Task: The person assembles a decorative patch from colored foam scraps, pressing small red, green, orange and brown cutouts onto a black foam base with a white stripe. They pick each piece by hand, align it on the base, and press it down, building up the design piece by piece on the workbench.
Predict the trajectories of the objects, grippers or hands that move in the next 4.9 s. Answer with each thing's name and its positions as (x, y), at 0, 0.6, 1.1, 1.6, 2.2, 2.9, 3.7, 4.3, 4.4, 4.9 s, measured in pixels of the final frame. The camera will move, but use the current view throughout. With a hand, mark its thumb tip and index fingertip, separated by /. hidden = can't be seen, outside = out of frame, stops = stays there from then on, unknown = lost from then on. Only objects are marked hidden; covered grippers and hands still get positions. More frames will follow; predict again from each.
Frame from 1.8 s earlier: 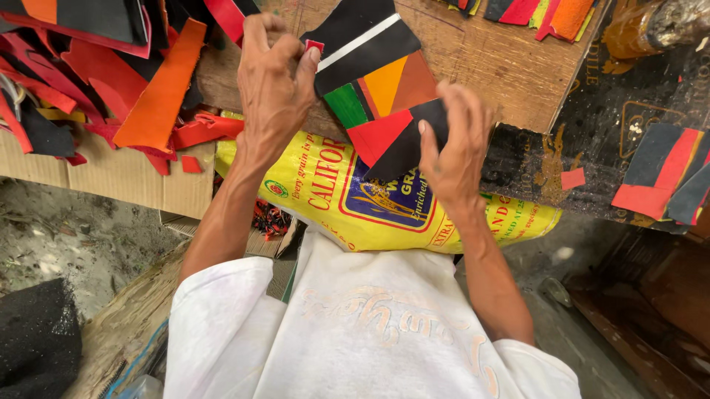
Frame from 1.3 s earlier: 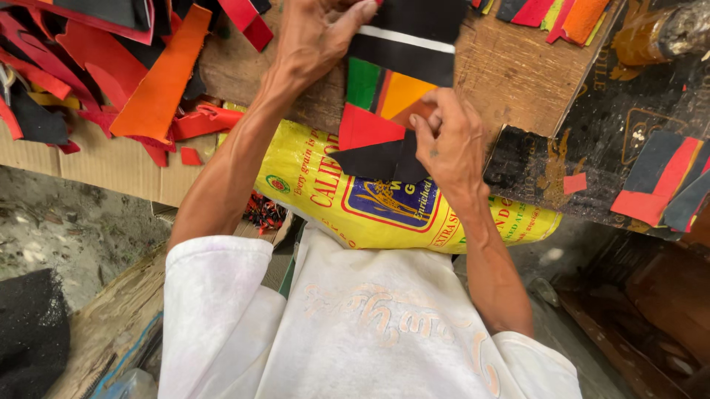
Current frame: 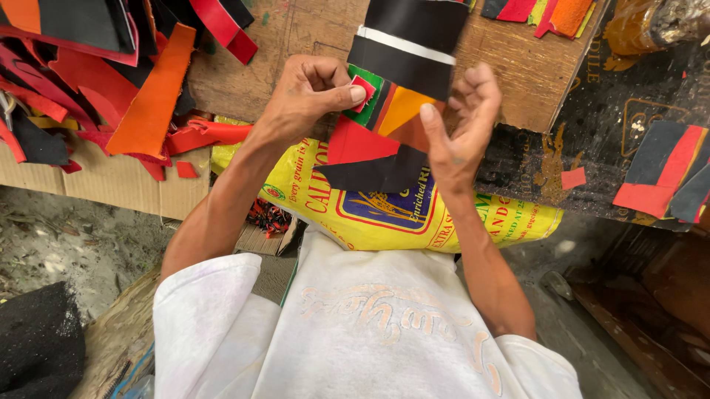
multicolored patchwork panel with white stripe: (397, 100) (428, 105) (438, 103) (437, 100) (438, 99) (438, 98) (431, 105) stops
small red square piece: (362, 92) (328, 41) stops
left hand: (361, 91)/(346, 101) (366, 82)/(357, 35) (401, 112)/(391, 95) (402, 104)/(396, 84) (401, 103)/(403, 70) (408, 105)/(398, 80) (404, 116)/(409, 84) (402, 120)/(411, 84) (403, 120)/(413, 82) (399, 113)/(402, 70)
right hand: (421, 109)/(458, 67) (442, 123)/(445, 79) (424, 114)/(445, 66) (422, 114)/(447, 66) (424, 112)/(440, 69) (423, 112)/(442, 65) (420, 122)/(432, 73) (419, 125)/(428, 75) (420, 124)/(429, 76) (413, 116)/(432, 75)

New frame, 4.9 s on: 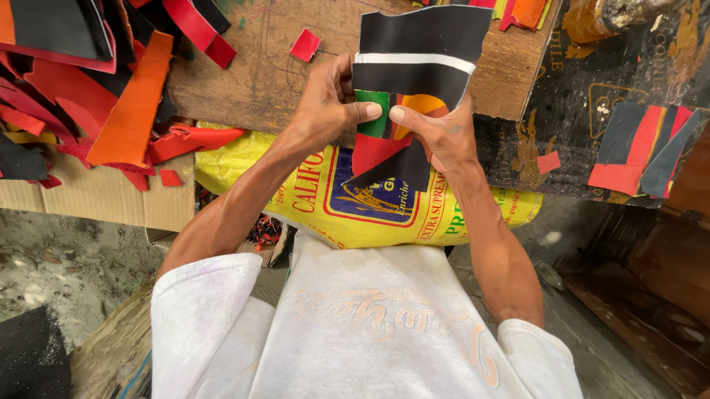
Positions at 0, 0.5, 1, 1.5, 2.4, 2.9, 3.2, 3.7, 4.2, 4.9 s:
multicolored patchwork panel with white stripe: (406, 100) (408, 104) (406, 104) (405, 104) (405, 101) (388, 102) (380, 98) (375, 97) (370, 98) (368, 97)
small red square piece: (305, 44) (305, 44) (305, 44) (305, 44) (305, 44) (305, 44) (305, 44) (346, 78) (352, 89) (356, 81)
left hand: (379, 113)/(379, 71) (382, 120)/(386, 81) (380, 114)/(377, 80) (378, 116)/(381, 83) (377, 107)/(371, 73) (361, 96)/(342, 40) (302, 45)/(274, 12) (343, 83)/(328, 91) (352, 85)/(341, 96) (352, 84)/(342, 90)
right hand: (393, 114)/(408, 73) (397, 122)/(406, 73) (394, 114)/(417, 77) (393, 117)/(407, 75) (395, 109)/(406, 76) (406, 99)/(427, 56) (411, 109)/(443, 56) (373, 127)/(365, 98) (369, 126)/(366, 96) (367, 126)/(364, 95)

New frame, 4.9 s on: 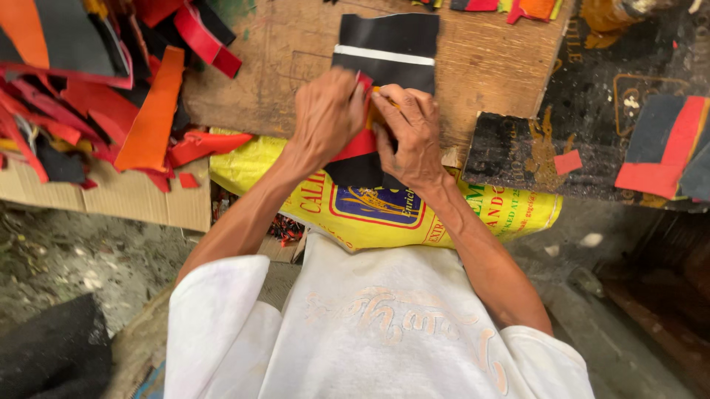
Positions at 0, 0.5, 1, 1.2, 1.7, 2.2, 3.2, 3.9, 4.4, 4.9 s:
multicolored patchwork panel with white stripe: (379, 98) (378, 100) (383, 97) (381, 97) (379, 100) (384, 97) (383, 97) (383, 96) (383, 101) (379, 133)
small red square piece: (364, 82) (357, 104) (366, 64) (365, 75) (359, 102) (363, 86) (369, 109) (378, 64) (346, 39) (327, 113)
left hand: (363, 85)/(353, 91) (366, 88)/(358, 91) (367, 79)/(357, 87) (366, 78)/(353, 89) (367, 83)/(352, 94) (358, 104)/(346, 112) (381, 84)/(370, 93) (384, 61)/(370, 72) (352, 51)/(340, 59) (330, 110)/(320, 114)
right hand: (379, 126)/(374, 96) (380, 126)/(376, 96) (380, 126)/(374, 96) (379, 125)/(374, 96) (378, 125)/(375, 95) (388, 121)/(390, 85) (395, 108)/(399, 64) (396, 106)/(400, 63) (336, 212)/(333, 182) (396, 94)/(392, 71)

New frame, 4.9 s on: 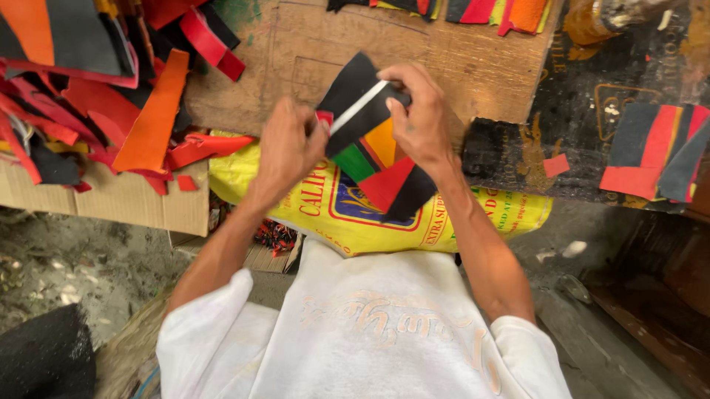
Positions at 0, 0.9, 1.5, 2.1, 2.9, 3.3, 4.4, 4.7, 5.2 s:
multicolored patchwork panel with white stripe: (375, 139) (386, 124) (387, 127) (388, 129) (382, 127) (382, 127) stops
small red square piece: (324, 120) (333, 95) (346, 80) (350, 72) (333, 103) (345, 97) (333, 73) (339, 86) (343, 114)
left hand: (327, 117)/(316, 121) (337, 100)/(330, 106) (339, 101)/(333, 101) (345, 87)/(337, 91) (343, 87)/(337, 91) (353, 83)/(343, 87) (329, 86)/(317, 94) (344, 93)/(333, 96) (347, 101)/(337, 105)
right hand: (392, 101)/(388, 80) (345, 124)/(351, 113) (345, 127)/(350, 117) (345, 128)/(352, 117) (344, 127)/(351, 117) (354, 119)/(360, 106) (355, 118)/(360, 108) (355, 114)/(361, 105) (356, 112)/(364, 104)

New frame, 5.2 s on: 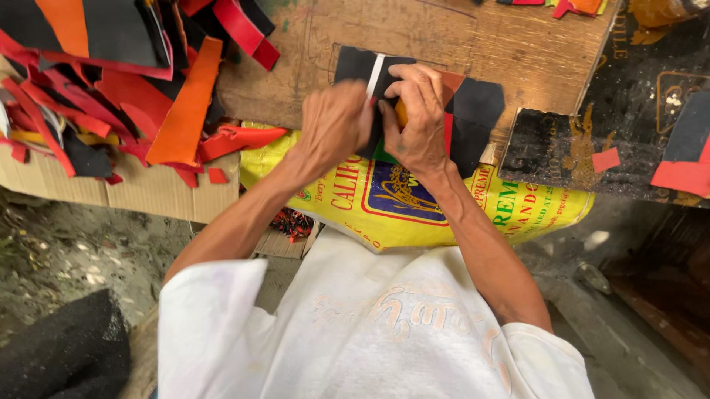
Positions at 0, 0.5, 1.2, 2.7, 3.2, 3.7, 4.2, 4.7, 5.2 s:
multicolored patchwork panel with white stripe: (415, 111) (415, 103) hidden (418, 78) (417, 78) (416, 81) (414, 79) (410, 78) (403, 83)
small red square piece: (372, 102) (370, 87) (357, 82) (365, 81) (361, 94) (339, 88) (315, 82) (378, 143) (349, 62)
left hand: (376, 88)/(366, 93) (364, 102)/(354, 108) (358, 91)/(345, 103) (364, 88)/(355, 93) (363, 93)/(352, 96) (369, 78)/(355, 89) (317, 97)/(305, 114) (371, 135)/(367, 139) (352, 48)/(336, 64)
right hand: (385, 101)/(394, 93) (390, 97)/(391, 73) unknown

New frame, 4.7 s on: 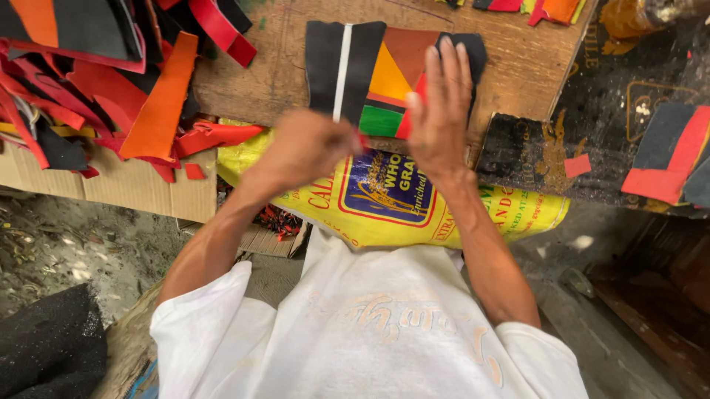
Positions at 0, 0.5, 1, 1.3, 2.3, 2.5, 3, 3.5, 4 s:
multicolored patchwork panel with white stripe: (393, 80) (386, 85) (395, 82) (407, 69) outside stops
small red square piece: (358, 143) (328, 62) (298, 21) stops
stack of mostly black patchwork pieces: outside outside outside outside outside outside outside outside (379, 53)
red, orange and black patchwork piece: hidden hidden outside outside outside outside outside outside (410, 50)
left hand: (353, 135)/(350, 139) (334, 48)/(320, 63) (405, 43)/outside (432, 52)/(450, 14) outside (369, 84)/(377, 75) outside outside (386, 84)/(384, 41)
right hand: (386, 110)/(397, 63) (364, 180)/(368, 139) (430, 107)/(430, 89) (458, 79)/(468, 55) (456, 86)/(459, 70) (446, 98)/(446, 87) outside outside (427, 84)/(429, 49)

